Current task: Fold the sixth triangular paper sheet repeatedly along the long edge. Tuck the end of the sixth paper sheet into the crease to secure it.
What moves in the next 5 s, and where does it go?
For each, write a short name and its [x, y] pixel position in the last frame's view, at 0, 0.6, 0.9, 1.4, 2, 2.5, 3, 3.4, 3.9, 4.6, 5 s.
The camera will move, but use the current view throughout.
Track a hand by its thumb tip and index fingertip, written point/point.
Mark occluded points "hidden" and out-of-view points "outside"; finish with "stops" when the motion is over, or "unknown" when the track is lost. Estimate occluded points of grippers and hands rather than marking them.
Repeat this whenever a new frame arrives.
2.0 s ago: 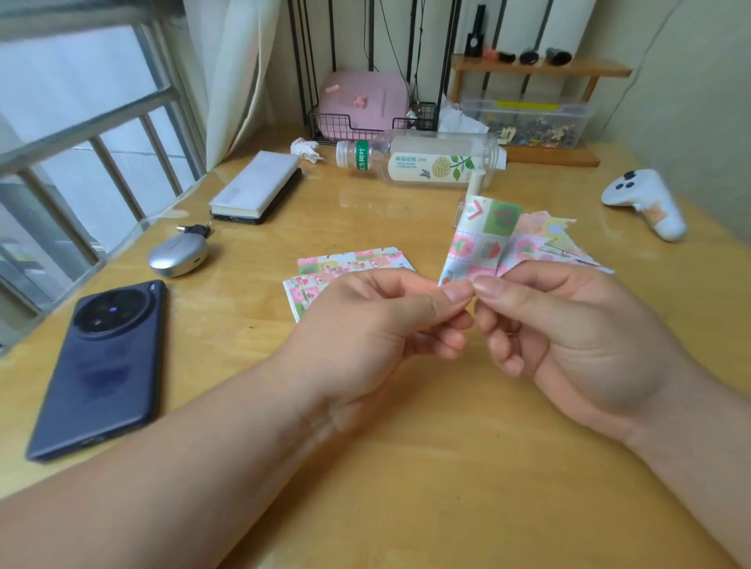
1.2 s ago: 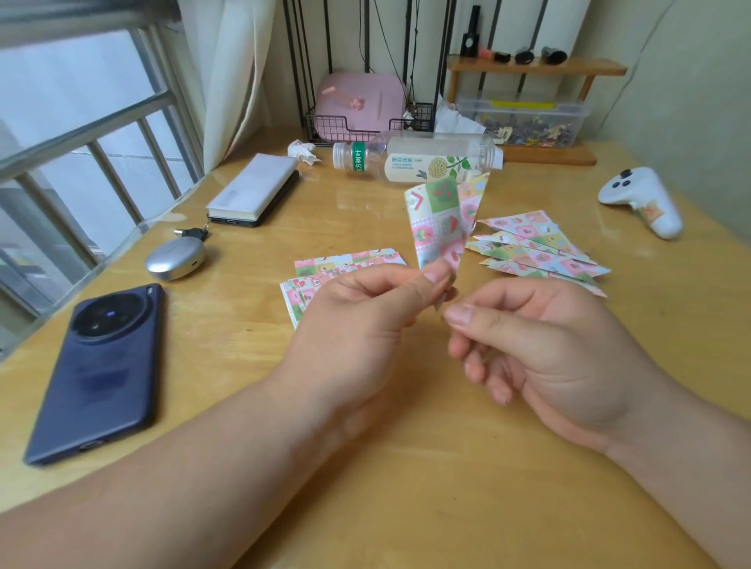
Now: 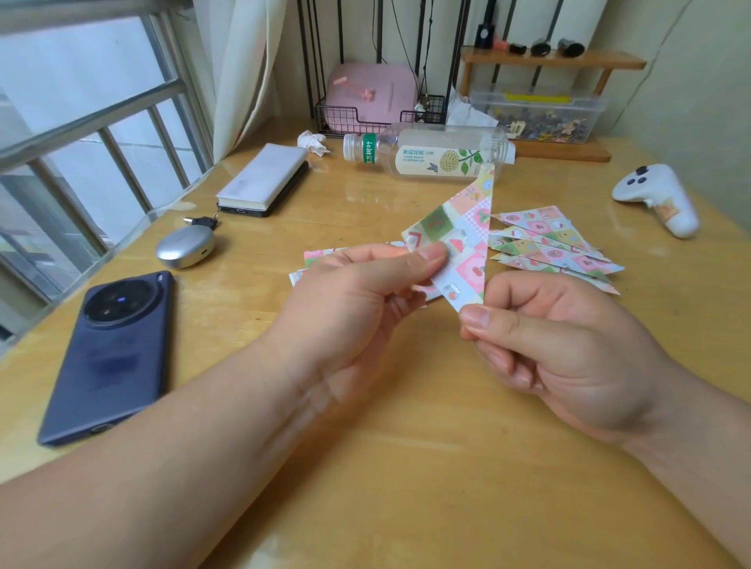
patterned origami paper triangle: [458, 244] [463, 242] [468, 271] [463, 254] [463, 247] [444, 295] [453, 290] [451, 300] [467, 300] [456, 298] [460, 350]
left hand: [444, 262]/[426, 280] [429, 242]/[422, 262] [463, 256]/[454, 297] [479, 281]/[445, 321] [477, 278]/[433, 332] [468, 297]/[471, 258] [434, 251]/[462, 279] [412, 249]/[422, 216] [462, 322]/[471, 268] [462, 299]/[454, 245] [468, 321]/[472, 327]
right hand: [465, 318]/[487, 348] [469, 326]/[495, 342] [494, 345]/[534, 363] [531, 280]/[535, 294] [542, 276]/[533, 291] [518, 300]/[508, 314] [510, 312]/[505, 268] [509, 328]/[502, 323] [517, 304]/[511, 296] [507, 341]/[514, 322] [528, 352]/[503, 337]

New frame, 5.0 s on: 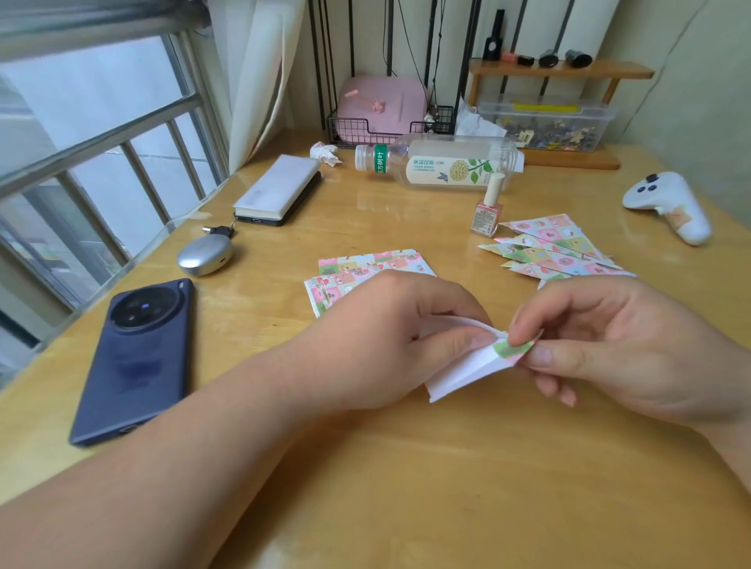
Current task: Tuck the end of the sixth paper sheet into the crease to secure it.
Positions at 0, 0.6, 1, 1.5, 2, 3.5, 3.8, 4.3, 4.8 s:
patterned origami paper triangle: [475, 355] [465, 352] [467, 350] [467, 345] [517, 382] [504, 408] [494, 390] [492, 348] [527, 378]
left hand: [483, 328]/[486, 333] [478, 335]/[473, 318] [481, 330]/[480, 321] [477, 330]/[471, 310] [471, 243]/[485, 307] [486, 326]/[478, 352] [481, 313]/[467, 341] [462, 286]/[456, 313] [485, 349]/[479, 368]
right hand: [544, 358]/[518, 343] [548, 314]/[514, 309] [524, 331]/[498, 289] [518, 314]/[500, 293] [523, 326]/[528, 339] [507, 338]/[510, 359] [518, 338]/[527, 354] [541, 287]/[536, 297] [493, 352]/[506, 352]

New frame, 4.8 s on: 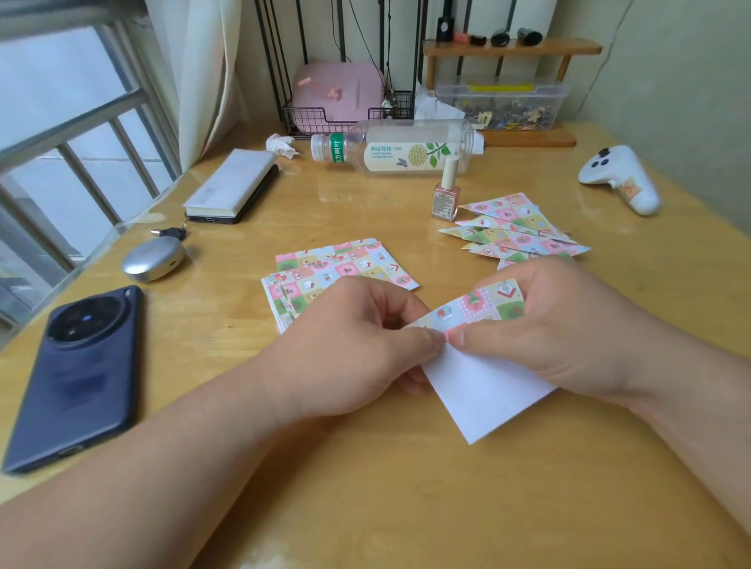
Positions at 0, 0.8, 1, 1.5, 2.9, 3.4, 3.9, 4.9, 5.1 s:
patterned origami paper triangle: [481, 358] [486, 343] [514, 335] [499, 312] [466, 303] [452, 301] [444, 300] [446, 301] [454, 302]
left hand: [439, 333]/[436, 352] [423, 328]/[426, 346] [380, 308]/[384, 324] [440, 317]/[450, 303] [461, 333]/[451, 362] [457, 343]/[450, 364] [447, 337]/[436, 359] [444, 343]/[448, 361] [434, 343]/[443, 362]
right hand: [446, 335]/[461, 334] [461, 326]/[444, 323] [491, 348]/[478, 320] [477, 339]/[453, 324] [455, 331]/[438, 234] [458, 340]/[438, 245] [465, 351]/[453, 242] [446, 342]/[449, 355] [457, 344]/[454, 353]

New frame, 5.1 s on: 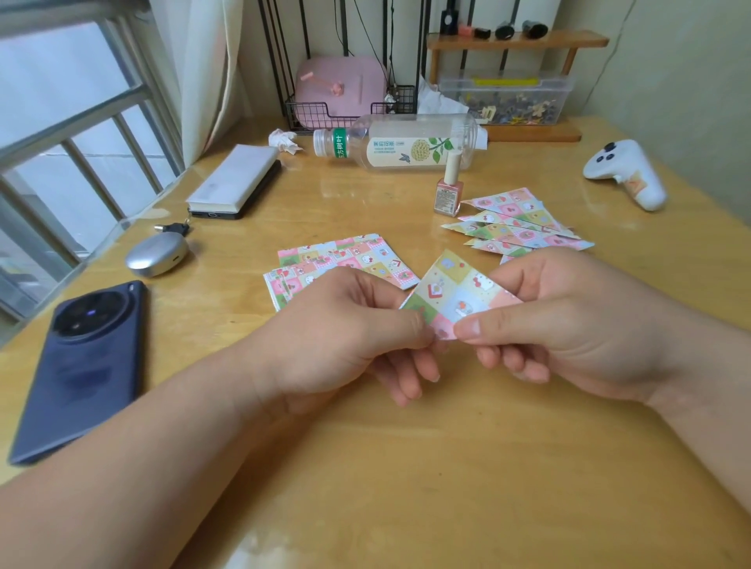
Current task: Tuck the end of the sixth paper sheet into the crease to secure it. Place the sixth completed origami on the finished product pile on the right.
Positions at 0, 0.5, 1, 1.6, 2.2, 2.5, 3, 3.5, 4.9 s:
patterned origami paper triangle: [455, 297] [519, 259] [460, 318] [462, 300] [416, 339] [412, 314] [420, 272] [458, 240] [522, 213]
left hand: [435, 338]/[444, 356] [385, 312]/[396, 328] [462, 317]/[445, 357] [453, 320]/[438, 324] [408, 280]/[435, 299] [436, 294]/[405, 226] [398, 236]/[374, 213] [381, 243]/[387, 256] [375, 273]/[366, 272]
right hand: [458, 339]/[456, 347] [534, 323]/[563, 303] [467, 331]/[470, 356] [479, 314]/[487, 299] [464, 306]/[451, 279] [469, 289]/[464, 272] [486, 288]/[476, 275] [510, 251]/[506, 243] [457, 310]/[458, 317]

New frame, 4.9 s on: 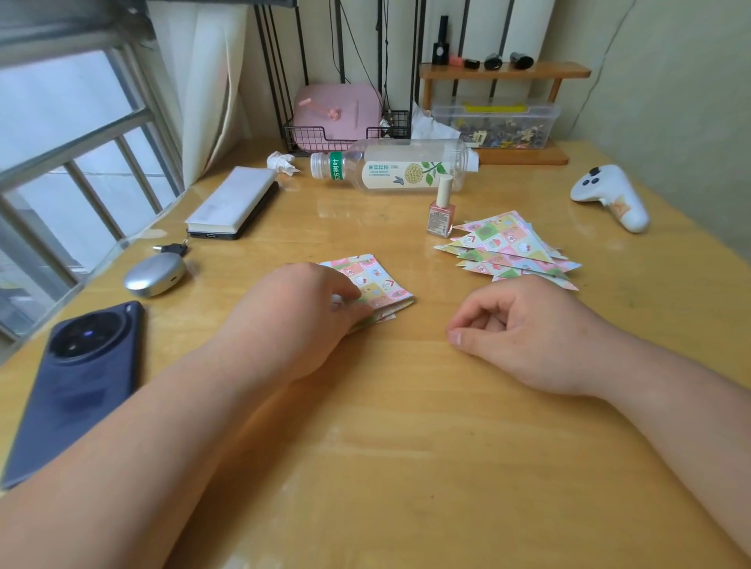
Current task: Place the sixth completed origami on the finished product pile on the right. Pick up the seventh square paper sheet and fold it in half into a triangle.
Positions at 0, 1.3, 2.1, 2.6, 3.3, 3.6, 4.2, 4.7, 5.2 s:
patterned square sheet with white back: [370, 287] [378, 306] [361, 318] [363, 312] [359, 306] [382, 338] [417, 320] [428, 298] [432, 338]
left hand: [369, 295]/[361, 293] [354, 325]/[343, 338] [389, 326]/[344, 287] [389, 323]/[345, 268] [390, 325]/[345, 271] [376, 275]/[360, 275] [446, 317]/[413, 327] [434, 341]/[399, 336] [478, 383]/[403, 351]
right hand: [449, 331]/[450, 338] [446, 336]/[449, 340] [445, 335]/[446, 340] [445, 337]/[447, 339] [445, 336]/[447, 340] [437, 311]/[436, 290] [442, 305]/[449, 313] [411, 304]/[421, 330] [420, 301]/[407, 336]

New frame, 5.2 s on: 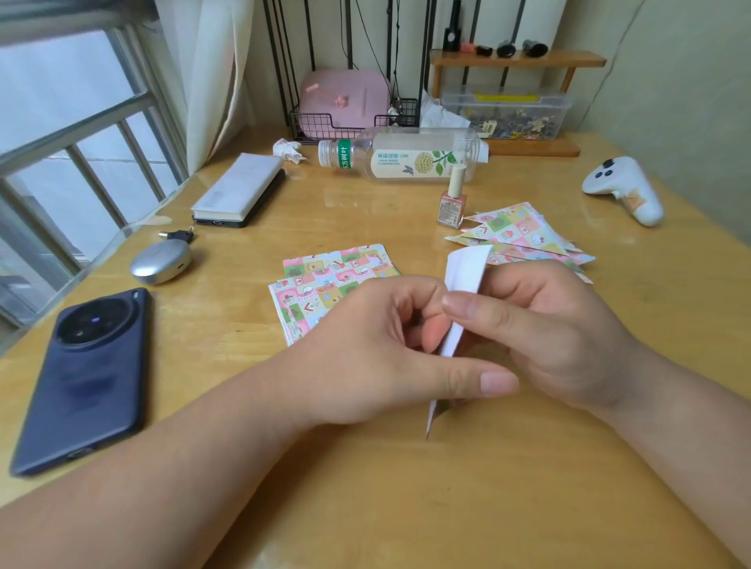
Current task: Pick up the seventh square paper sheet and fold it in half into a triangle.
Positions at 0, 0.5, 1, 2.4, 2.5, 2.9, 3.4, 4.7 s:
patterned square sheet with white back: [453, 328] [453, 331] [454, 338] [493, 347] [488, 363] [494, 391] [491, 400] [491, 413]
patterned square paper sheet: hidden hidden [419, 334] [379, 290] stops
left hand: [500, 375]/[421, 341] [480, 342]/[419, 341] [443, 333]/[443, 338] [430, 348]/[404, 384] [423, 362]/[390, 389] [423, 389]/[402, 390] [447, 400]/[447, 388] [421, 425]/[408, 420]
right hand: [443, 289]/[425, 326] [472, 313]/[458, 340] [453, 296]/[437, 320] [492, 297]/[487, 293] [486, 310]/[482, 312] [472, 358]/[466, 345] [481, 383]/[469, 357] [469, 365]/[469, 355]

